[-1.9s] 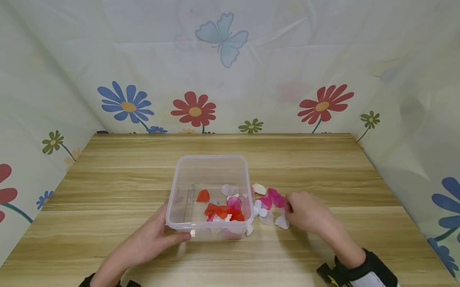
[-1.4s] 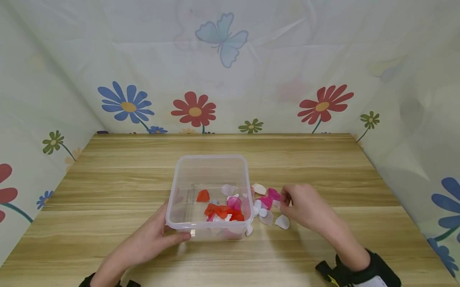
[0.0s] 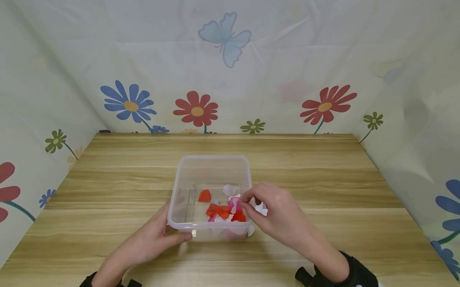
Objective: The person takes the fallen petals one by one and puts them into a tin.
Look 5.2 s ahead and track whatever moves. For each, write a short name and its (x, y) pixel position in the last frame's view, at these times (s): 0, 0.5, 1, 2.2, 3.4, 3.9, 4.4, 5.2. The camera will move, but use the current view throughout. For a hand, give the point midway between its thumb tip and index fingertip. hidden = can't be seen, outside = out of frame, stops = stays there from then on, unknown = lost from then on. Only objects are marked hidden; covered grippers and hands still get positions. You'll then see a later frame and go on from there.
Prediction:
magenta petal: (275, 194) (275, 194) (275, 194) (276, 194) (258, 178) (243, 192) (240, 216) (240, 216)
right hand: (246, 204) (267, 188) (281, 183) (280, 191) (266, 180) (252, 192) (249, 197) (275, 186)

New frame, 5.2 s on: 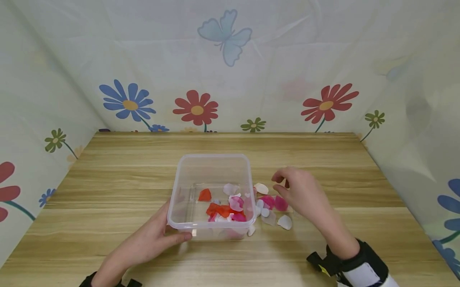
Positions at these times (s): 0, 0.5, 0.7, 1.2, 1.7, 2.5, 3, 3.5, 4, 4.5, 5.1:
magenta petal: (281, 204) (281, 204) (278, 202) (280, 202) (278, 191) (244, 198) (240, 211) (237, 219) stops
white petal: (285, 222) (285, 222) (285, 222) (285, 222) (285, 222) (285, 222) (285, 222) (285, 222) (285, 222) (283, 221) (281, 209)
right hand: (275, 185) (281, 200) (281, 201) (284, 198) (279, 190) (251, 196) (243, 206) (260, 195) (280, 216) (285, 220) (285, 204)

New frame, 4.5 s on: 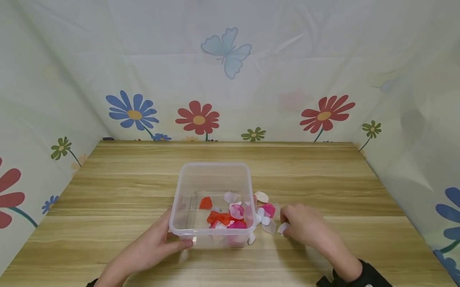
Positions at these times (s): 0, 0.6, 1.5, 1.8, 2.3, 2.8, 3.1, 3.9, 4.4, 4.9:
white petal: (283, 229) (281, 216) (249, 198) (240, 204) (242, 228) stops
white petal: (260, 213) (260, 213) (260, 213) (260, 213) (260, 213) hidden hidden (259, 214) (261, 198) (254, 186)
right hand: (285, 227) (285, 211) (259, 199) (249, 203) (259, 195) (263, 211) (260, 212) (262, 214) (268, 197) (262, 189)

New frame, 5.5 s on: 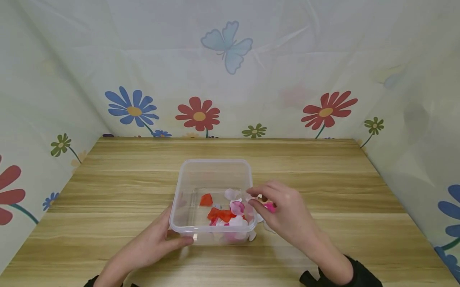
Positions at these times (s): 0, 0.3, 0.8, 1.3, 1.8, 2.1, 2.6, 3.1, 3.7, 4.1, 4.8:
white petal: (252, 235) (252, 235) (252, 235) (252, 235) (255, 230) (258, 217) (261, 190) (251, 194) (240, 213) stops
right hand: (252, 198) (259, 193) (262, 220) (254, 228) (260, 226) (264, 216) (267, 196) (258, 199) (260, 197) (264, 204) (267, 212)

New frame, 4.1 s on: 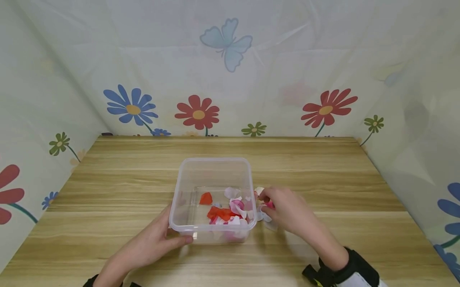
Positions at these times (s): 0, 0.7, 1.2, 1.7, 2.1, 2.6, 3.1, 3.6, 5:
bluish white petal: (264, 216) (263, 214) (266, 216) (265, 191) (260, 180) (243, 200) (236, 223) stops
translucent pale pink petal: (271, 225) (271, 225) (271, 225) (271, 225) (271, 225) (271, 225) (271, 225) (271, 225) (272, 207)
right hand: (264, 203) (267, 210) (270, 206) (274, 188) (273, 181) (254, 197) (261, 190) (269, 207) (274, 203)

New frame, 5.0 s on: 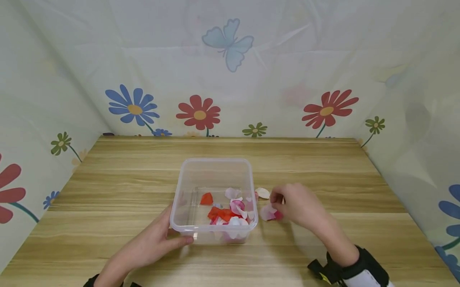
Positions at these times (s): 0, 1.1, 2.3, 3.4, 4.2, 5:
translucent pale pink petal: (273, 207) (244, 199) (232, 222) (232, 222) (232, 222) hidden
light pink petal: (267, 214) hidden (266, 213) (269, 203) (256, 186) (236, 221)
right hand: (275, 203) (253, 197) (269, 205) (274, 198) (264, 185) (252, 198)

